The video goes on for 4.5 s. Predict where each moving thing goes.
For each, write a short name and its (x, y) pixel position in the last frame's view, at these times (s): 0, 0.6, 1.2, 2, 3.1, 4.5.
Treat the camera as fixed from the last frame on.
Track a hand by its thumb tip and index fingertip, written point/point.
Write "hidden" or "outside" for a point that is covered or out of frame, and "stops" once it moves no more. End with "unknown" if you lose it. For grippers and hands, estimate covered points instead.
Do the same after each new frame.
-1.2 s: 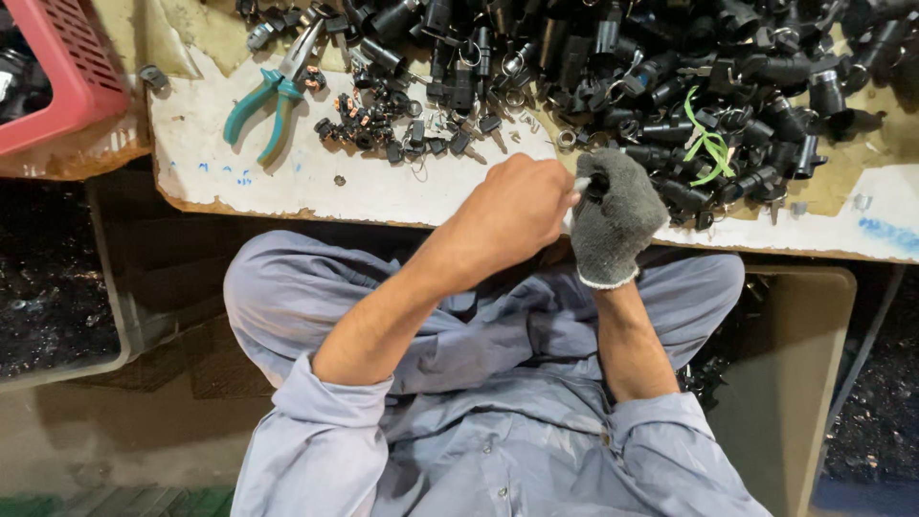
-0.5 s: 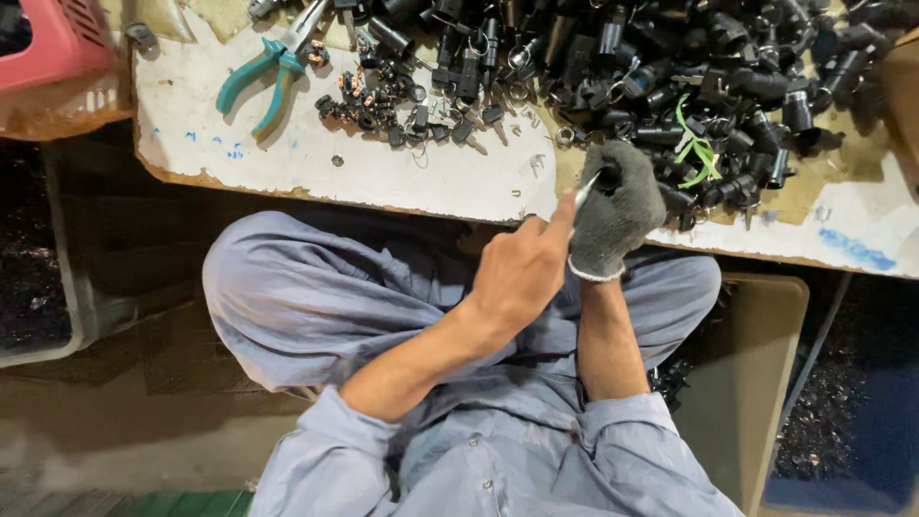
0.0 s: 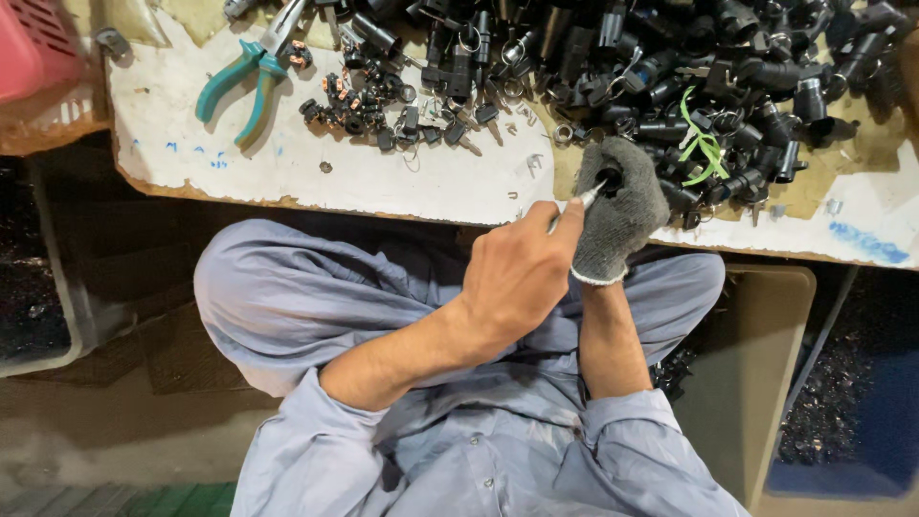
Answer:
pointed metal pick tool: (580, 204) (583, 202) (493, 162) (486, 161) (459, 153) (470, 150)
black cylindrical lock housing: (607, 181) (598, 187) (676, 176) hidden hidden hidden
left hand: (557, 242)/(573, 199) (565, 237)/(578, 200) (492, 178)/(487, 150) (491, 170)/(484, 141) (471, 160)/(470, 130) (462, 165)/(469, 137)
right hand: (583, 169)/(599, 159) (582, 169)/(601, 154) (648, 179)/(684, 143) unknown

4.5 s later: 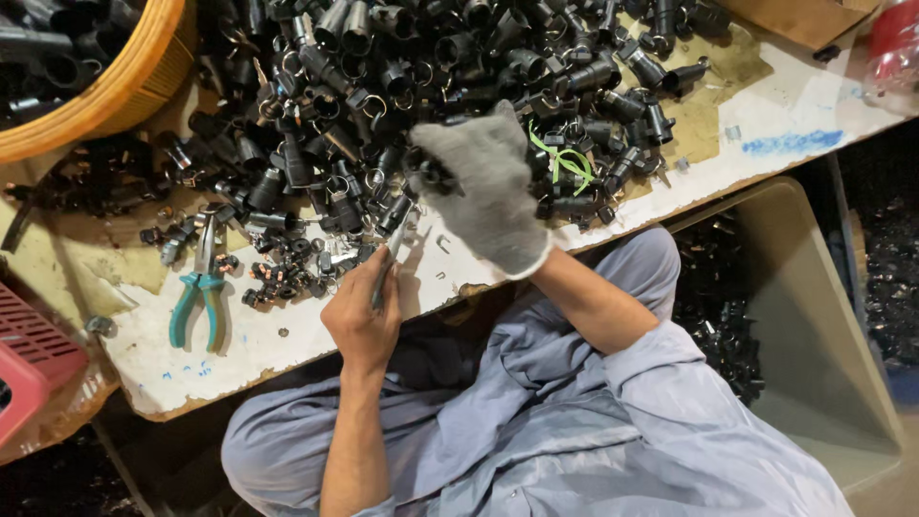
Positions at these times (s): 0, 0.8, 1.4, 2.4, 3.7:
pointed metal pick tool: (391, 254) (392, 254) hidden (427, 264) (398, 281)
black cylindrical lock housing: (435, 175) (488, 228) (439, 280) (413, 319) (386, 323)
left hand: (392, 268)/(382, 247) (394, 266)/(384, 248) (433, 311)/(423, 286) (434, 329)/(415, 291) (374, 315)/(369, 303)
right hand: (407, 174)/(418, 131) (443, 209)/(463, 212) (413, 302)/(415, 288) (408, 362)/(393, 333) (388, 338)/(377, 316)

